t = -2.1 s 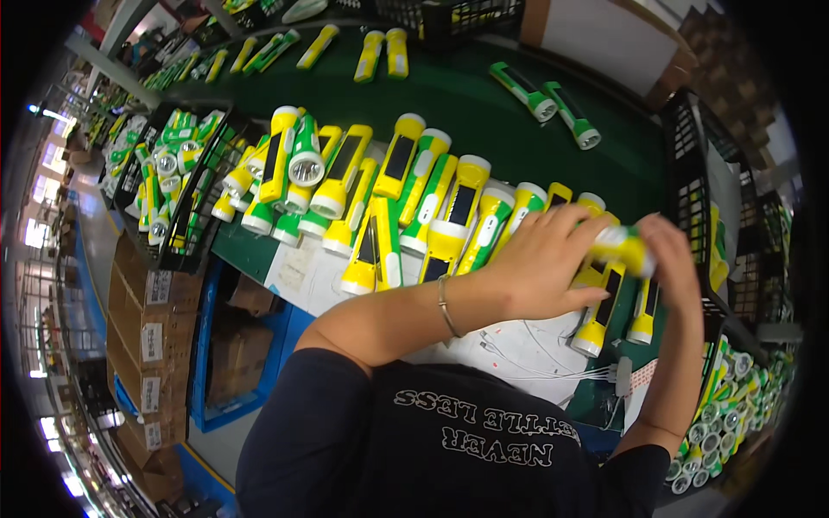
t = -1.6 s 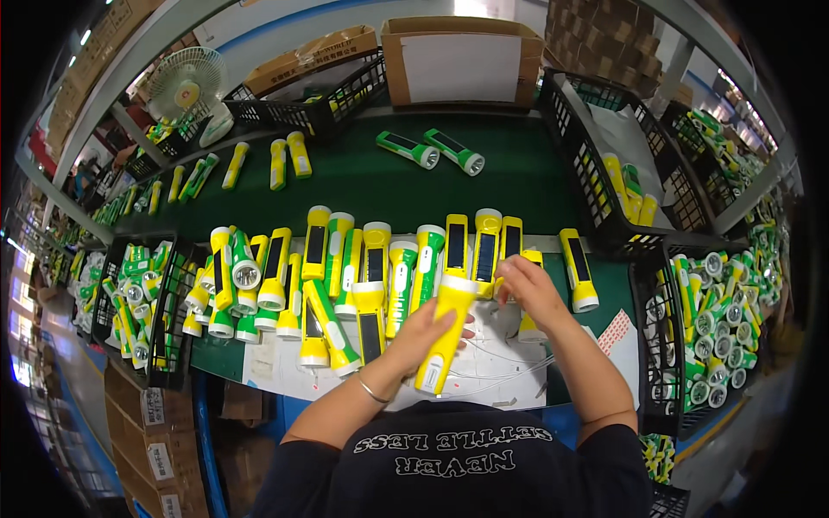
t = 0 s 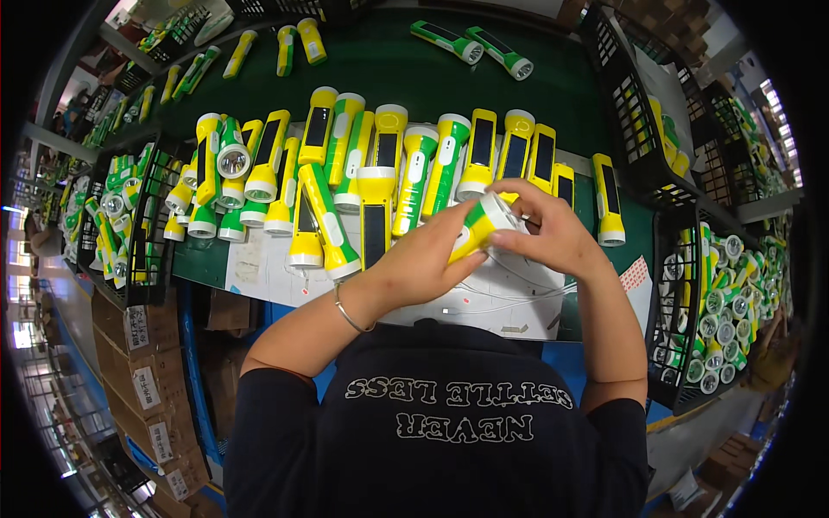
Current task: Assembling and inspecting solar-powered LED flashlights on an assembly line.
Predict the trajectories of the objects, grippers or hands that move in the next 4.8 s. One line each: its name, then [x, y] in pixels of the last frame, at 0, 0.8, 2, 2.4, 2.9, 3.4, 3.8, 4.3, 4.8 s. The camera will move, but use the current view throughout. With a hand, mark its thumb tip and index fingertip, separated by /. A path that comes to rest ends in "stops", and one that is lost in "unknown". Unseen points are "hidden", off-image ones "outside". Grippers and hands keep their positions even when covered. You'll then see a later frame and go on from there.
green and yellow solar flashlight: [474, 231] [459, 224] [512, 179] [671, 125] hidden hidden hidden hidden hidden
green and yellow solar flashlight: [500, 53] [500, 53] [500, 53] [500, 53] [544, 56] [469, 238] [461, 240] [458, 229] [455, 237]
white charging cable: [518, 293] [526, 292] [529, 281] [529, 281] [529, 281] [529, 281] [555, 282] [554, 290] [523, 290]
left hand: [480, 249]/[473, 202] [459, 268]/[447, 219] [481, 225]/[470, 172] [467, 221]/[471, 185] [464, 229]/[466, 197] [483, 210]/[492, 206] [469, 204]/[480, 206] [451, 187]/[471, 195] [479, 224]/[468, 192]
right hand: [504, 240]/[507, 201] [474, 238]/[484, 223] [520, 250]/[534, 218] [659, 118]/[675, 131] [555, 70]/[572, 57] [529, 190]/[529, 193] [513, 255]/[515, 251] [475, 302]/[493, 298] [490, 234]/[517, 251]

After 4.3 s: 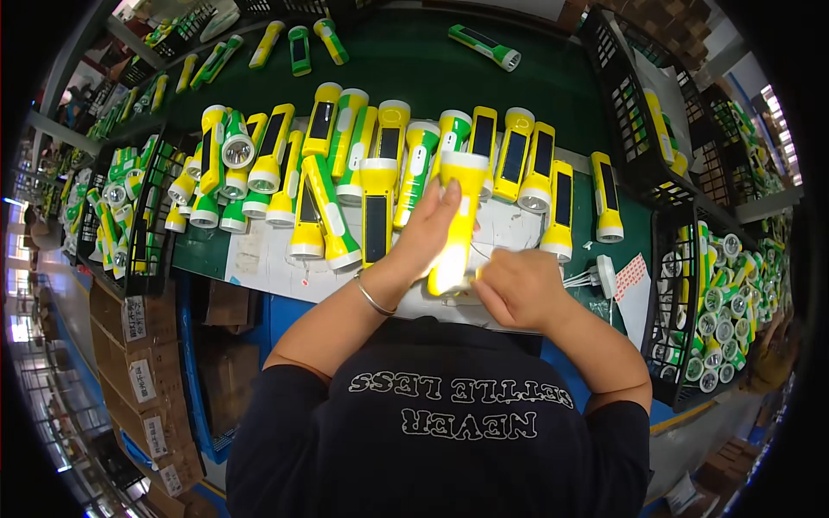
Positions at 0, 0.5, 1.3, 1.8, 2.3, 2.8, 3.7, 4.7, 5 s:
green and yellow solar flashlight: [455, 223] [452, 230] [460, 231] [468, 214] [478, 214] [645, 99] [662, 98] stops
green and yellow solar flashlight: [484, 47] [484, 47] [484, 47] [484, 47] [484, 47] [484, 47] [484, 47] [477, 256] [456, 243]
white charging cable: [551, 282] [520, 283] [520, 283] [527, 262] [527, 264] [536, 277] [536, 277] [536, 277] [543, 259]
left hand: [448, 181]/[468, 189] [475, 217]/[465, 187] [443, 281]/[442, 234] [467, 256]/[449, 208] [464, 247]/[458, 202] [464, 212]/[462, 164] [452, 195]/[460, 171] [481, 227]/[496, 228] [457, 205]/[477, 218]
right hand: [473, 294]/[490, 290] [486, 227]/[514, 244] [489, 248]/[495, 201] [502, 233]/[499, 232] [505, 233]/[502, 236] [614, 157]/[621, 156] [602, 62]/[618, 56] [522, 193]/[516, 209] [528, 216]/[517, 223]

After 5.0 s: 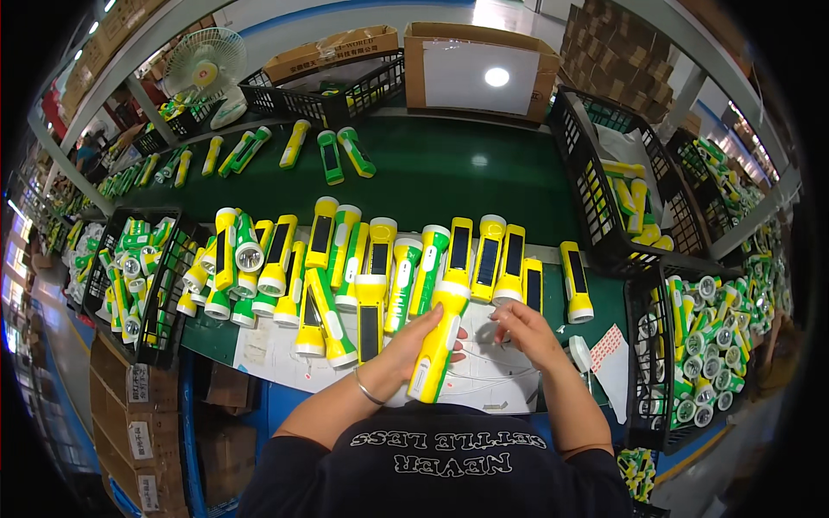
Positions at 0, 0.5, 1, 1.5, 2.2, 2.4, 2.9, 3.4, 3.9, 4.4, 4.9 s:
green and yellow solar flashlight: [438, 342] [442, 330] [428, 317] [436, 337] [437, 343] [433, 337] [446, 322] [444, 311] [612, 182] [620, 204] hidden
yellow and green solar flashlight: [575, 281] [575, 281] [575, 281] [575, 281] [575, 281] [575, 281] [575, 281] [575, 281] [575, 281] [573, 281] [505, 332]
white charging cable: [512, 350] [529, 366] [490, 363] [484, 370] [484, 370] [492, 374] [494, 359] [496, 358] [505, 364] stops
left hand: [439, 309]/[457, 318] [441, 301]/[453, 303] [422, 289]/[436, 286] [454, 326]/[448, 300] [426, 372]/[424, 336] [439, 361]/[432, 326] [448, 351]/[436, 311] [445, 337]/[425, 302] [447, 332]/[444, 292] [455, 338]/[459, 308] [491, 363]/[494, 310]
right hand: [500, 313]/[492, 319] [474, 352]/[476, 352] [451, 405]/[465, 399] [475, 323]/[499, 328] [474, 346]/[476, 300] [453, 335]/[463, 320] [470, 335]/[472, 335] [475, 355]/[476, 345] [603, 224]/[622, 222] [574, 291]/[595, 258] [534, 313]/[547, 296]

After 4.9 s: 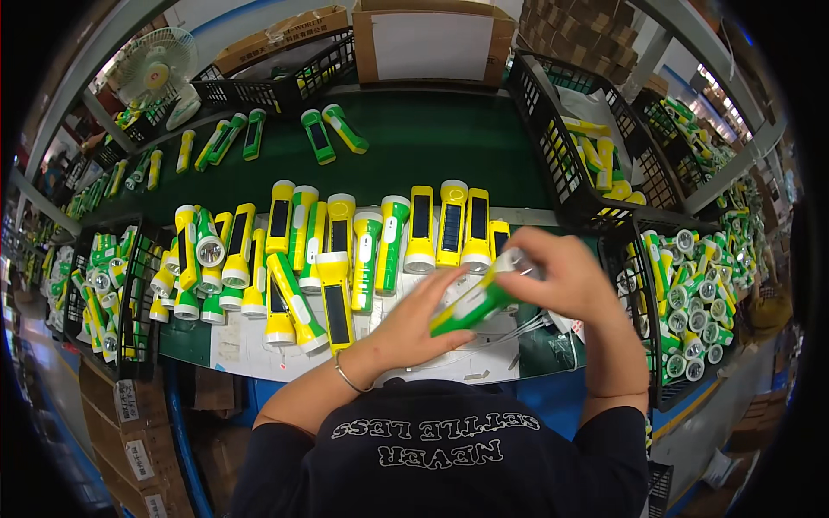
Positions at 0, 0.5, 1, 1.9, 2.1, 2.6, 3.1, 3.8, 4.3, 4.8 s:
yellow and green solar flashlight: [477, 298] [416, 310] [416, 301] [445, 340] [445, 338] [446, 323] [447, 339] [442, 335] [447, 336] [420, 297]
white charging cable: [505, 337] [498, 327] [509, 328] [504, 338] [504, 338] [504, 338] [504, 338] [504, 338] [504, 338] [482, 326]
left hand: [466, 331]/[464, 275] [418, 284]/[434, 292] [416, 273]/[431, 285] [463, 284]/[465, 278] [458, 282]/[466, 275] [444, 291]/[460, 296] [460, 276]/[469, 275] [453, 274]/[463, 279] [449, 286]/[467, 290] [429, 273]/[430, 270]
right hand: [505, 274]/[518, 257] [470, 301]/[473, 300] [448, 333]/[455, 327] [425, 378]/[425, 380] [425, 376]/[425, 380] [429, 356]/[422, 357] [428, 379]/[425, 379] [424, 376]/[424, 382] [430, 371]/[426, 376] [459, 327]/[462, 326]

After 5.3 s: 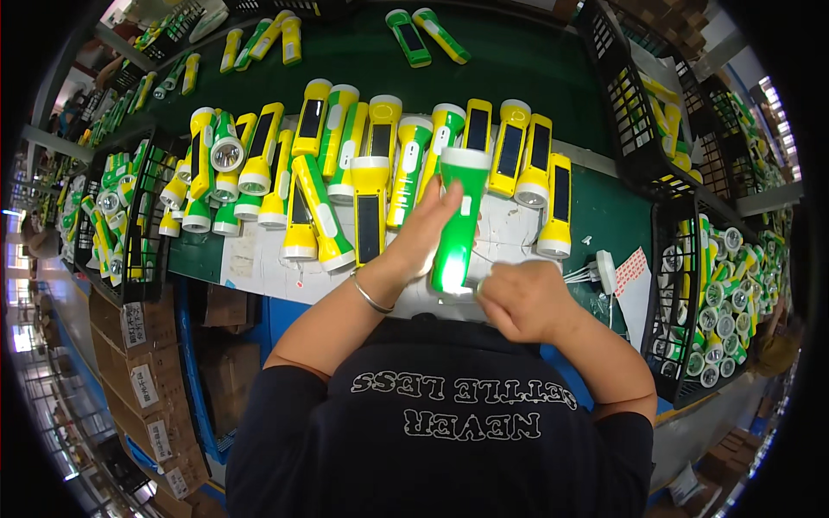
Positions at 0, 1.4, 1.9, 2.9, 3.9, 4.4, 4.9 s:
yellow and green solar flashlight: [457, 220] [465, 226] [463, 231] [478, 222] [476, 210] [476, 217] [469, 209]
left hand: [457, 187]/[466, 184] [448, 281]/[448, 225] [471, 262]/[469, 232] [470, 257]/[464, 208] [482, 251]/[466, 202] [473, 253]/[461, 203] [474, 248]/[457, 197]
right hand: [482, 303]/[495, 300] [481, 252]/[483, 212] [504, 242]/[499, 234] [502, 245]/[504, 269] [504, 230]/[498, 243] [500, 238]/[498, 257] [517, 235]/[513, 255]

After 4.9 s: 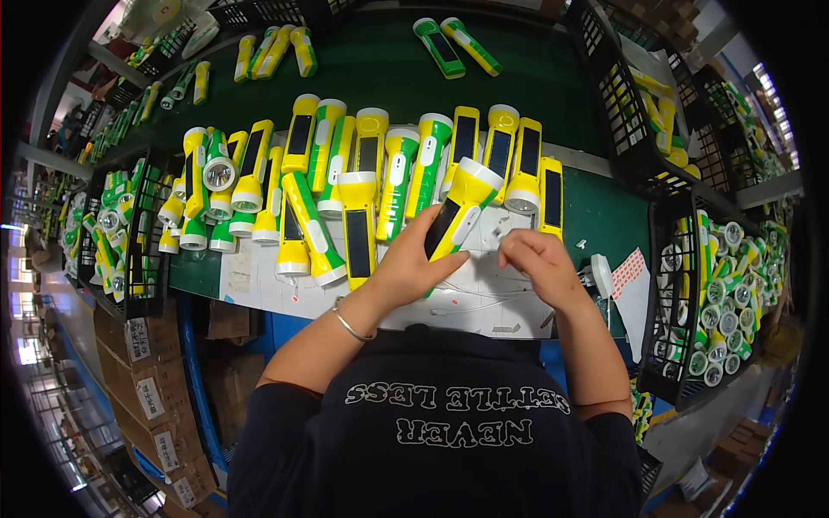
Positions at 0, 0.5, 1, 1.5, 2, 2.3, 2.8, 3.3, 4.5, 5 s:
yellow and green solar flashlight: [456, 220] [474, 258] [428, 211] [454, 208] [481, 216] [470, 220] [551, 205] [710, 233] [712, 253] [712, 253]
yellow and green solar flashlight: [551, 206] [551, 206] [551, 206] [551, 206] [551, 206] [551, 206] [551, 206] [551, 206] [448, 239] [457, 226]
white charging cable: [518, 278] [534, 270] [526, 274] [521, 278] [525, 283] [522, 281] [521, 296] [521, 296] [524, 257] [515, 259]
left hand: [463, 259]/[444, 208] [467, 295]/[477, 245] [330, 199]/[445, 192] [427, 203]/[467, 205] [462, 223]/[467, 194] [458, 224]/[460, 198] [433, 213]/[442, 172] [463, 224]/[466, 183] [447, 204]/[466, 216] [461, 197]/[469, 201]
right hand: [505, 245]/[502, 264] [541, 211]/[522, 202] [514, 235]/[501, 236] [500, 268]/[497, 264] [487, 269]/[491, 271] [483, 270]/[485, 274] [547, 273]/[572, 235] [690, 228]/[709, 227] [508, 253]/[498, 258] [486, 267]/[492, 264]

